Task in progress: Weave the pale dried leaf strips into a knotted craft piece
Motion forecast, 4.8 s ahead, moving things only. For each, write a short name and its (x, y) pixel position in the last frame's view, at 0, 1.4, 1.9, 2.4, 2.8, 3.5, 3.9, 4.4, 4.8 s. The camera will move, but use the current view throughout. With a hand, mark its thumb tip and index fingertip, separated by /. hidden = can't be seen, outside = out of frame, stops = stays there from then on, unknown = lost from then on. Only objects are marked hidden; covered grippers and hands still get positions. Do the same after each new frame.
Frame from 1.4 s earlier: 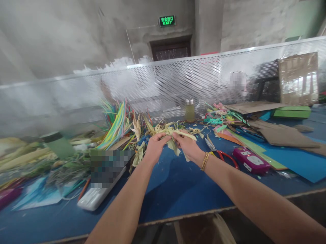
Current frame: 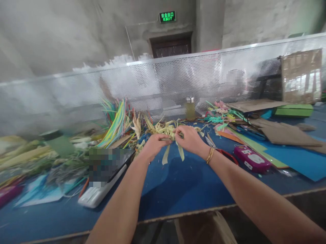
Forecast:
pale dried leaf strip weaving: (174, 138) (171, 133) (171, 133) (170, 133) (170, 133) (164, 137) (165, 140) stops
left hand: (173, 143)/(172, 141) (173, 136)/(173, 127) (172, 135)/(173, 128) (171, 132)/(171, 128) (169, 132)/(168, 130) (164, 130)/(159, 132) (169, 137)/(167, 136) (172, 140)/(168, 139) (169, 136)/(166, 137)
right hand: (177, 135)/(178, 137) (176, 131)/(178, 135) (175, 132)/(177, 136) (174, 131)/(176, 135) (176, 131)/(172, 135) (168, 143)/(160, 139) (167, 145)/(162, 143) (175, 144)/(168, 141) (168, 142)/(166, 142)

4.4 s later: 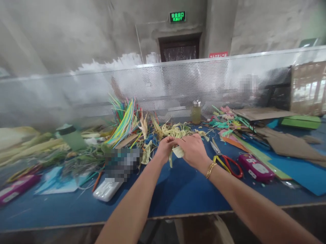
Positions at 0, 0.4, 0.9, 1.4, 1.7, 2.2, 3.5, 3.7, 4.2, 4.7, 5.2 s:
right hand: (183, 148)/(176, 145) (177, 146)/(175, 145) (181, 146)/(175, 144) (183, 144)/(174, 142) (181, 142)/(177, 147) (181, 142)/(180, 149) (183, 138)/(183, 137) (182, 140)/(183, 143) (183, 141)/(185, 145) (182, 143)/(180, 146) (183, 144)/(184, 147)

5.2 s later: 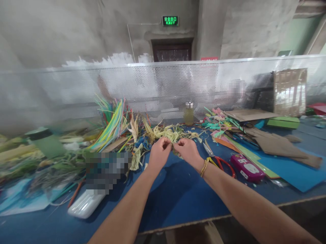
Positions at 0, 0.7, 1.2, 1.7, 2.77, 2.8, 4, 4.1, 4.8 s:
left hand: (171, 146)/(171, 146) (171, 144)/(171, 143) (170, 144)/(170, 143) (173, 145)/(174, 145) (175, 143)/(174, 144) (174, 142)/(174, 144) (180, 148)/(180, 152) (179, 147)/(180, 150) (173, 149)/(173, 145)
right hand: (175, 147)/(177, 150) (173, 142)/(175, 145) (174, 144)/(174, 143) (176, 140)/(178, 144) (177, 140)/(178, 142) (175, 144)/(177, 145) (176, 139)/(179, 144) (178, 136)/(182, 143) (173, 151)/(175, 153)

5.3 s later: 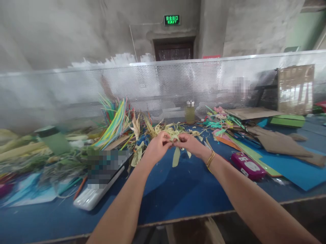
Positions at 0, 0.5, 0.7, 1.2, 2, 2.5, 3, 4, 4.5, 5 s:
pale dried leaf strip weaving: (175, 142) (180, 141) (180, 141) (174, 142) (174, 141) (177, 143) (179, 147) (173, 139) stops
left hand: (171, 144)/(170, 140) (169, 142)/(165, 140) (168, 143)/(167, 142) (176, 144)/(174, 140) (174, 141)/(172, 141) (178, 142)/(177, 146) (181, 148)/(178, 151) (174, 140)/(172, 137) (174, 139)/(174, 140) (175, 139)/(174, 141)
right hand: (174, 144)/(175, 144) (177, 139)/(182, 140) (178, 138)/(181, 141) (175, 143)/(177, 142) (177, 141)/(178, 142) (175, 140)/(176, 143) (177, 137)/(182, 141) (175, 140)/(177, 141) (178, 140)/(178, 142) (177, 140)/(174, 141)

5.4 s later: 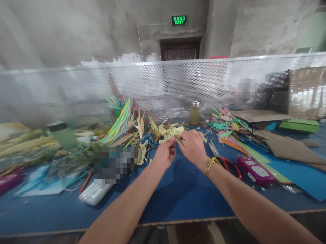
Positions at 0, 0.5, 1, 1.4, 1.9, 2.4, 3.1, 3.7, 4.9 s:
pale dried leaf strip weaving: (176, 139) (174, 140) (172, 141) (179, 140) (181, 141) (182, 142) (182, 141) (184, 146) (183, 143)
left hand: (177, 139)/(175, 138) (176, 138)/(174, 139) (175, 138)/(171, 139) (180, 141)/(176, 145) (182, 140)/(179, 143) (184, 144)/(179, 147) (182, 141)/(180, 137) (181, 142)/(184, 133) (184, 145)/(187, 140)
right hand: (179, 140)/(180, 140) (177, 144)/(178, 148) (174, 147)/(175, 151) (182, 136)/(183, 137) (180, 138)/(181, 139) (180, 138)/(185, 142) (181, 134)/(184, 138) unknown

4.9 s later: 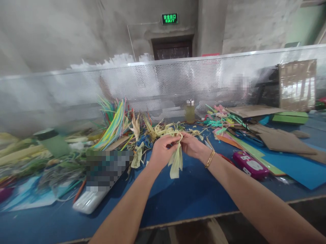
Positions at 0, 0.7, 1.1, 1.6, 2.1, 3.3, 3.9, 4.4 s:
pale dried leaf strip weaving: (179, 143) (176, 139) (176, 137) (175, 139) (169, 140) (175, 142) (175, 142) (175, 144)
left hand: (179, 145)/(183, 139) (173, 137)/(173, 139) (174, 137)/(173, 138) (176, 139)/(173, 139) (173, 141)/(173, 136) (177, 144)/(176, 140) (176, 141)/(174, 138) (176, 141)/(174, 140)
right hand: (176, 139)/(178, 138) (178, 135)/(181, 136) (180, 133)/(182, 134) (177, 135)/(179, 134) (175, 140)/(172, 136) (177, 141)/(177, 141) (177, 141)/(176, 140) (175, 138)/(177, 140)

